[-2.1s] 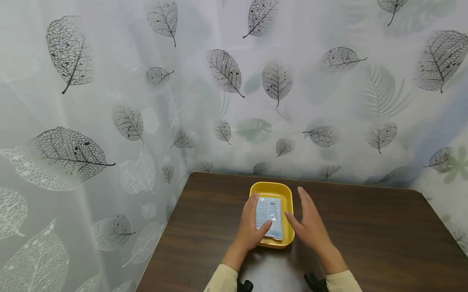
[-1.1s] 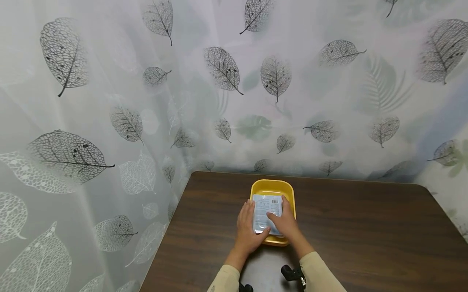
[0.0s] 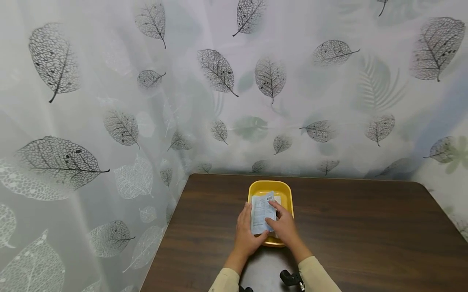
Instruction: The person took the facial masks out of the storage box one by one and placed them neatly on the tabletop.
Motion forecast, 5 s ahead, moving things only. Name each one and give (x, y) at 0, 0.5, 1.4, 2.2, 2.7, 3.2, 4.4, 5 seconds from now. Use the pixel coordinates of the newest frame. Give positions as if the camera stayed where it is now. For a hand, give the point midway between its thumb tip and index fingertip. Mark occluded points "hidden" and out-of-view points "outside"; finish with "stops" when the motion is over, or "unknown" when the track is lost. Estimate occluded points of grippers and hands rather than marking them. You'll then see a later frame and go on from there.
light blue facial mask packet: (263, 213) (265, 211) (302, 186) (308, 211) (306, 210) stops
right hand: (269, 210) (275, 208) (316, 186) (321, 210) (316, 210) (312, 213) (326, 204) (300, 188)

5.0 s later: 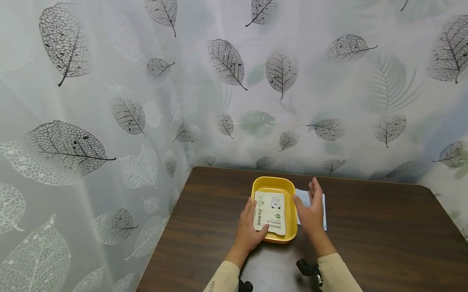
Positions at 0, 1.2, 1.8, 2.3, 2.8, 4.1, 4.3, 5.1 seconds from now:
cream facial mask packet: (269, 213) (269, 212) (267, 208) (266, 206) (265, 205) (281, 190) (285, 187) (319, 184)
right hand: (307, 187) (281, 202) (279, 201) (271, 203) (272, 204) (290, 193) (294, 190) (331, 189)

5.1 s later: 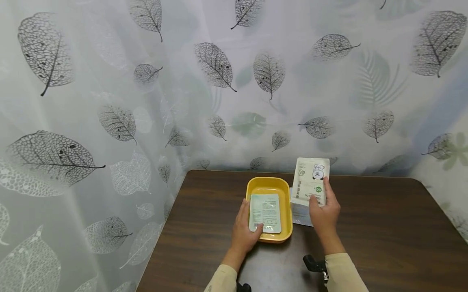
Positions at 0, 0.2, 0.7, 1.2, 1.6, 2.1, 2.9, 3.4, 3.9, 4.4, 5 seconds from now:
cream facial mask packet: (310, 182) (320, 183) (332, 197) (335, 206) (334, 206) (332, 207) (330, 206) (326, 208) stops
right hand: (322, 187) (332, 188) (347, 200) (346, 209) (344, 210) (344, 211) (344, 212) (356, 207) (355, 188) (323, 174) (279, 194)

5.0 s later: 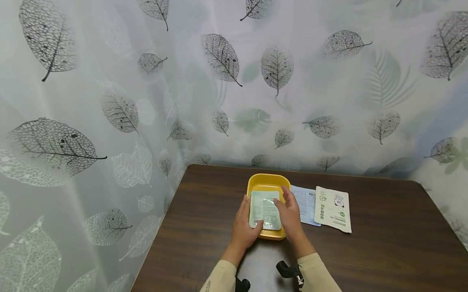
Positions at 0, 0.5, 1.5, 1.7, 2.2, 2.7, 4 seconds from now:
pale green facial mask packet: (265, 210) (265, 210) (262, 203) (262, 202) (264, 202) (273, 193) (353, 188)
right hand: (282, 192) (272, 199) (267, 203) (267, 202) (269, 201) (278, 195) (363, 188)

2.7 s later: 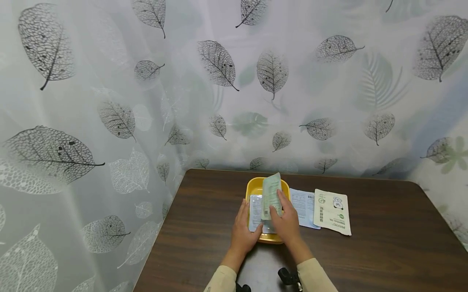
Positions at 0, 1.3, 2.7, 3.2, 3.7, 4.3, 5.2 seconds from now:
pale green facial mask packet: (271, 196) (349, 190) (356, 212) (357, 212) (358, 212) stops
right hand: (277, 198) (360, 189) (366, 218) (366, 219) (369, 220) (381, 220) (351, 187)

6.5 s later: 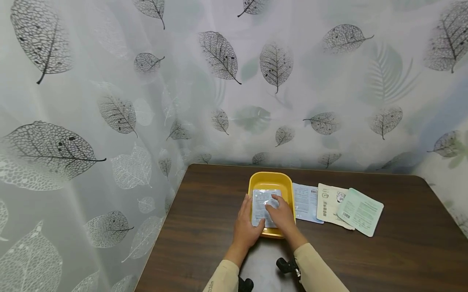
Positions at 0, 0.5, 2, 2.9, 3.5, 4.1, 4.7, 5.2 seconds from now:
light blue facial mask packet: (266, 208) (265, 202) (263, 200) (292, 190) (320, 210) (311, 223) stops
right hand: (272, 199) (271, 197) (269, 199) (301, 192) (337, 206) (324, 221) (319, 225) (319, 225)

